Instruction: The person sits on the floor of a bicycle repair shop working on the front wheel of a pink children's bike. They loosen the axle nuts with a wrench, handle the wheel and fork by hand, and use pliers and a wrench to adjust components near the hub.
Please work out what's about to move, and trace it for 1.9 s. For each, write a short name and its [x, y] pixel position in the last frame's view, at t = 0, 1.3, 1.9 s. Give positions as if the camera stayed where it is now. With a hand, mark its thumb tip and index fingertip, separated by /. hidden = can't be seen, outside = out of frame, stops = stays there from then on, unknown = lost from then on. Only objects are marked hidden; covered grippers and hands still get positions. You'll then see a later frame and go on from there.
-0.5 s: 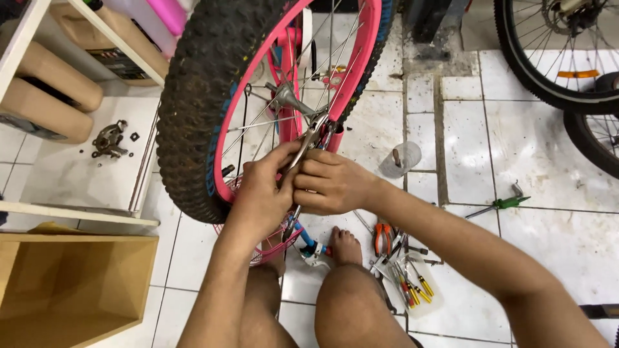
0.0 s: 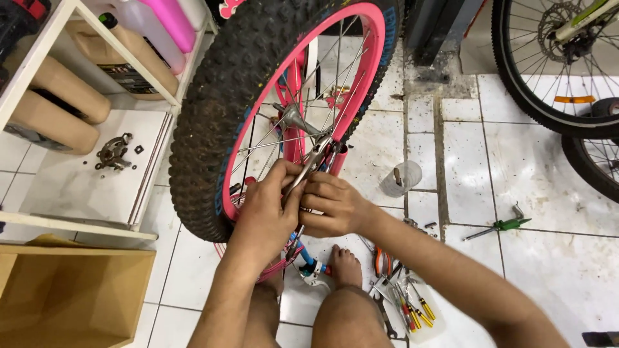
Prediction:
small metal wrench: [331, 164] [338, 168] [352, 146]
left hand: [299, 190]/[306, 177] [296, 190]/[294, 188] [300, 189]/[293, 186]
right hand: [294, 226]/[303, 216] [338, 180]/[338, 178] [361, 144]/[362, 142]

